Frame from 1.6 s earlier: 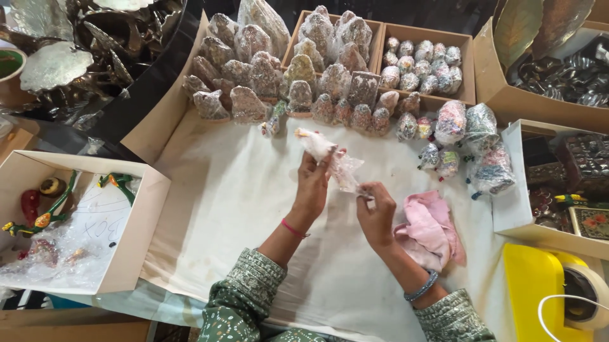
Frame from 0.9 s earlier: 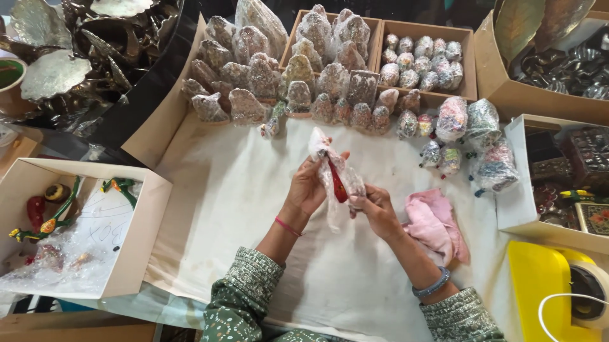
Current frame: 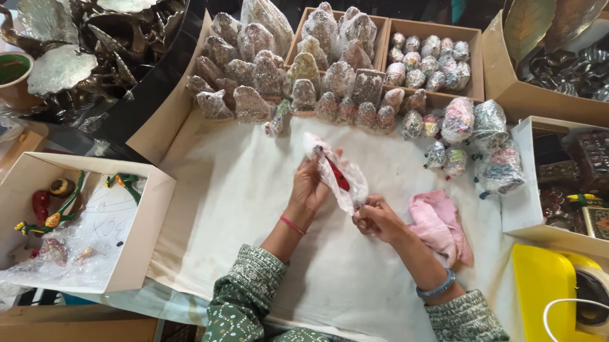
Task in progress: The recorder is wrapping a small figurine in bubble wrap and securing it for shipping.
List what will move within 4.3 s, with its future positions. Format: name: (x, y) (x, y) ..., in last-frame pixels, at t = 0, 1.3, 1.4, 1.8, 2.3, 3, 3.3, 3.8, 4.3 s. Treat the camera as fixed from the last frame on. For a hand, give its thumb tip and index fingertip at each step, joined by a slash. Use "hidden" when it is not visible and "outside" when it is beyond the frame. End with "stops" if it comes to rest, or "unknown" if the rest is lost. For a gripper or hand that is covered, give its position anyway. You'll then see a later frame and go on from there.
small red bird figurine in bubble wrap: (336, 173) (343, 167) (343, 166) (345, 170) (343, 170) (342, 172) (344, 173) (345, 173) (349, 174)
left hand: (316, 154)/(322, 144) (342, 167)/(345, 156) (341, 167)/(343, 156) (345, 170)/(347, 160) (341, 168)/(342, 160) (336, 168)/(336, 161) (339, 169)/(338, 162) (340, 171)/(339, 163) (351, 176)/(350, 168)
right hand: (357, 209)/(356, 210) (372, 182)/(374, 178) (372, 181)/(376, 175) (366, 189)/(368, 181) (352, 195)/(354, 187) (366, 195)/(372, 173) (379, 184)/(383, 179) (367, 189)/(373, 175) (370, 191)/(371, 186)

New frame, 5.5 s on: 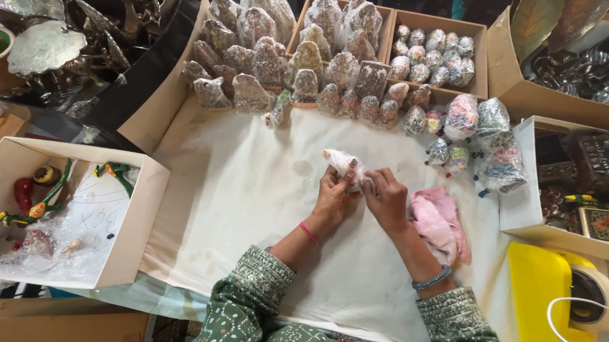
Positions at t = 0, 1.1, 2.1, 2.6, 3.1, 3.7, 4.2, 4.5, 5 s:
small red bird figurine in bubble wrap: (347, 167) (351, 165) (366, 160) (363, 161) (372, 166) (379, 172) (375, 183) (365, 191) (368, 185)
left hand: (351, 170)/(350, 162) (353, 169)/(356, 163) (365, 174)/(369, 161) (361, 172)/(366, 161) (368, 178)/(373, 164) (365, 191)/(373, 161) (366, 187)/(374, 177) (361, 181)/(369, 178) (363, 218)/(359, 196)
right hand: (365, 182)/(366, 171) (355, 190)/(362, 183) (356, 190)/(370, 186) (368, 183)/(380, 175) (374, 180)/(380, 177) (375, 183)/(395, 155) (378, 189)/(372, 175) (371, 192)/(372, 180) (372, 188)/(375, 178)

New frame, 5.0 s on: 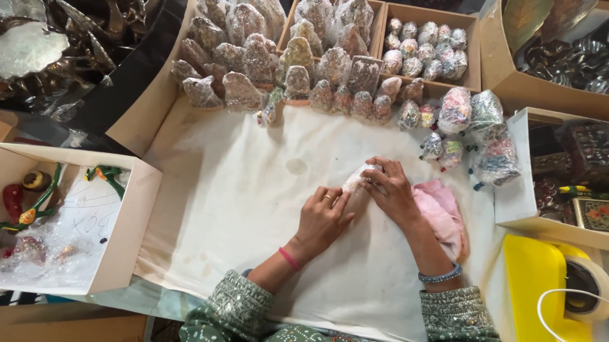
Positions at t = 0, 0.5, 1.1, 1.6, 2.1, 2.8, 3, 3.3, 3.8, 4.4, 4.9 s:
left hand: (354, 215)/(349, 193) (355, 189)/(354, 188) (354, 188)/(342, 155) (353, 192)/(358, 177) (347, 190)/(351, 180) (348, 185)/(349, 185) (349, 185)/(351, 177) (349, 184)/(353, 183) (353, 184)/(356, 181) (347, 181)/(351, 178) (348, 184)/(350, 182)
right hand: (363, 184)/(365, 174) (364, 184)/(365, 174) (365, 184)/(366, 174) (360, 186)/(361, 176) (358, 187)/(357, 178) (358, 187)/(356, 179) (357, 185)/(356, 180) (359, 186)/(356, 175) (394, 212)/(399, 189) (552, 332)/(587, 314) outside

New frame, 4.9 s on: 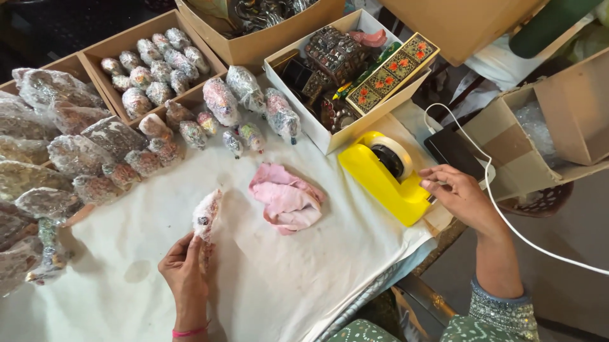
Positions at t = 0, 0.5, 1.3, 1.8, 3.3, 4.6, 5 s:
small red bird figurine in bubble wrap: (205, 219) (208, 221) (209, 218) (210, 213) (211, 208) (213, 198) (218, 201)
piece of clear tape: hidden (424, 178) (449, 195) (289, 228) (218, 218) hidden hidden
left hand: (196, 237)/(198, 231) (199, 238)/(201, 232) (203, 234)/(208, 229) (207, 234)/(204, 225) (203, 228)/(201, 224) (204, 224)/(207, 215) (218, 231)/(197, 221)
right hand: (426, 184)/(424, 184) (434, 184)/(432, 183) (453, 205)/(451, 204) (296, 235)/(300, 237) (220, 218)/(228, 210) (215, 210)/(216, 198) (225, 196)/(225, 186)

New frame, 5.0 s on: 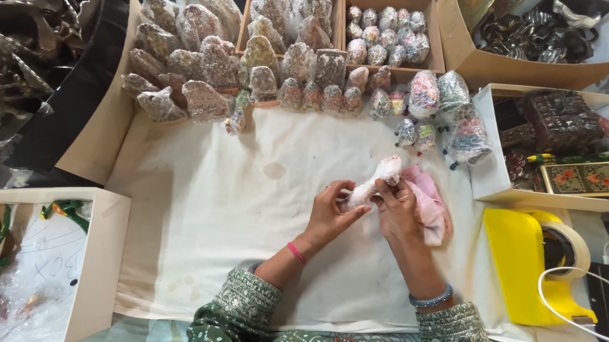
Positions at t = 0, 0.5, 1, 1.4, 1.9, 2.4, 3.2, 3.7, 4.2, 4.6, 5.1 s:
small red bird figurine in bubble wrap: (376, 182) (383, 180) (382, 182) (376, 182) (386, 177) (365, 174) (360, 179) (357, 178) (365, 177) (364, 173) (366, 170)
piece of clear tape: hidden hidden hidden hidden hidden hidden (579, 309) outside outside (403, 240) (356, 184)
left hand: (365, 205)/(354, 185) (360, 200)/(356, 199) (354, 196)/(356, 186) (357, 197)/(363, 199) (361, 198)/(363, 195) (346, 189)/(351, 191) (342, 190)/(346, 190) (340, 191)/(344, 191) (344, 190)/(349, 192) (350, 188)/(348, 185) (351, 194)/(345, 195)
right hand: (381, 182)/(384, 175) (380, 185)/(386, 178) (382, 185)/(389, 178) (381, 181)/(385, 173) (387, 185)/(391, 175) (408, 229)/(411, 215) (587, 316)/(578, 312) outside outside (407, 252)/(410, 257) (355, 183)/(357, 189)

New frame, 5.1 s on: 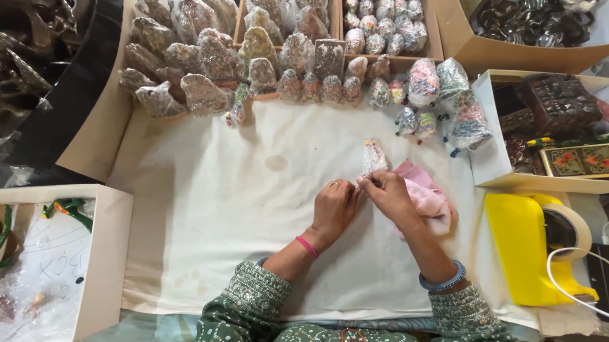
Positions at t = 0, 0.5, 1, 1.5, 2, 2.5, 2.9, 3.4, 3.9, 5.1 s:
small red bird figurine in bubble wrap: (372, 166) (369, 167) (363, 167) (368, 168) (385, 163) (364, 167) (370, 174) (372, 176) (369, 175) (365, 179)
left hand: (358, 191)/(351, 192) (355, 186)/(353, 183) (345, 175)/(351, 176) (346, 176)/(352, 176) (365, 196)/(364, 186) (363, 191)/(361, 174) (365, 196)/(357, 169) (359, 194)/(358, 177) (357, 193)/(360, 180) (356, 187)/(354, 175)
right hand: (361, 180)/(363, 185) (361, 186)/(360, 187) (360, 185)/(368, 184) (358, 183)/(366, 179) (389, 175)/(392, 162) (373, 192)/(373, 166) (376, 183)/(377, 163) (367, 181)/(383, 173) (374, 180)/(378, 167) (366, 185)/(368, 175)

